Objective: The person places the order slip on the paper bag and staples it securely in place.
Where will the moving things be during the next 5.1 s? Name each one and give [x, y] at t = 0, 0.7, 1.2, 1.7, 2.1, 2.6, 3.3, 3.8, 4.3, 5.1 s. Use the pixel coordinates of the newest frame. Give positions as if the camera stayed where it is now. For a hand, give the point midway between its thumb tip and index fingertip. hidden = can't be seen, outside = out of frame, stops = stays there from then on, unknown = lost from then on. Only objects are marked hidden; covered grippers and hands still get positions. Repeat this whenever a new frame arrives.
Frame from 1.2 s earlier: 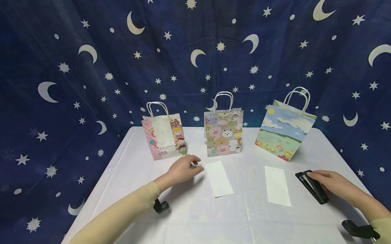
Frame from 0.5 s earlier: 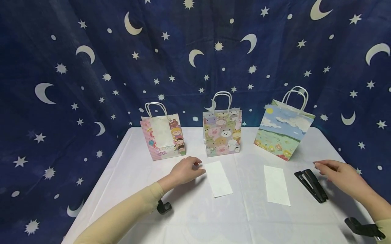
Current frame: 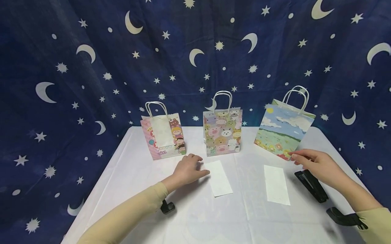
animal-print paper bag: [222, 132] [222, 132] [222, 132] [222, 132] [223, 132] [223, 133] [222, 135] [221, 137] [220, 139] [220, 141]
white order slip: [218, 178] [218, 178] [218, 178] [218, 178] [218, 178] [219, 178] [218, 174] [216, 162] [216, 148] [215, 142]
left hand: [207, 167] [210, 170] [210, 171] [210, 172] [212, 173] [215, 168] [213, 166] [213, 153] [211, 140] [211, 133]
right hand: [294, 156] [253, 128] [243, 113] [238, 110] [236, 111] [235, 113] [234, 117] [233, 119] [232, 120] [230, 123]

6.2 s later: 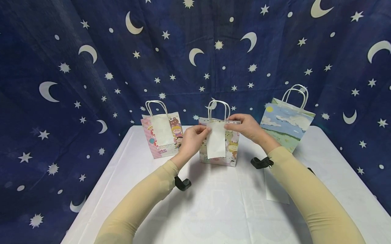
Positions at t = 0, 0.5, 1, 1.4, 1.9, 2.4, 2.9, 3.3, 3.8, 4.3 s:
left hand: [211, 129] [211, 129] [203, 121] [210, 119] [213, 124] [213, 126] [212, 126] [211, 128] stops
right hand: [226, 124] [227, 125] [227, 126] [226, 126] [227, 126] [226, 126] [226, 126] [226, 125] [232, 126] [247, 129]

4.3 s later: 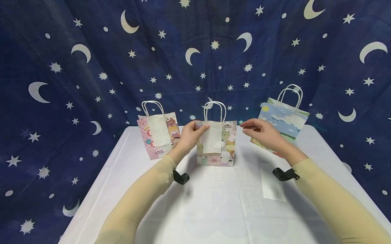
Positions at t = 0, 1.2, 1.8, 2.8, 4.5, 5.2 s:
black stapler: [310, 172] [310, 172] [310, 172] [304, 179] hidden [277, 148]
right hand: [244, 128] [292, 152] [304, 167] [312, 175] unknown

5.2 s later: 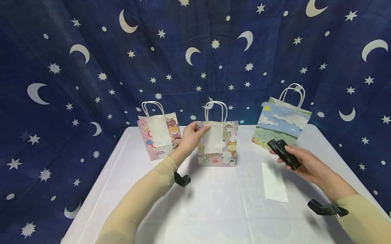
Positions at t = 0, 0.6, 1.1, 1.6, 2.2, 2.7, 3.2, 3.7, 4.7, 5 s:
black stapler: [285, 155] [269, 135] [256, 118] [249, 111] [236, 106] [229, 104] [225, 109] [222, 115] [217, 119] [214, 121]
right hand: [286, 147] [268, 129] [255, 113] [246, 106] [232, 100] [225, 100] [219, 107] [216, 116] [215, 123] [216, 125]

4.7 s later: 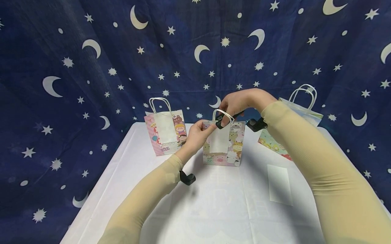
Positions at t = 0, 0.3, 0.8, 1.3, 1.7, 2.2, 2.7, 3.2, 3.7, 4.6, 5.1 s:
black stapler: [224, 119] [221, 121] [221, 122] [221, 122] [221, 123] [221, 124] stops
right hand: [222, 122] [222, 125] [223, 127] [224, 129] stops

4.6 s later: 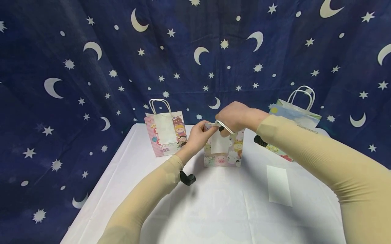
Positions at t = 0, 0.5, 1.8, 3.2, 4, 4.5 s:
black stapler: [222, 127] [222, 127] [223, 126] [240, 99] [258, 112] [263, 125]
right hand: [225, 131] [225, 131] [225, 130] [235, 103] [252, 117] [257, 129]

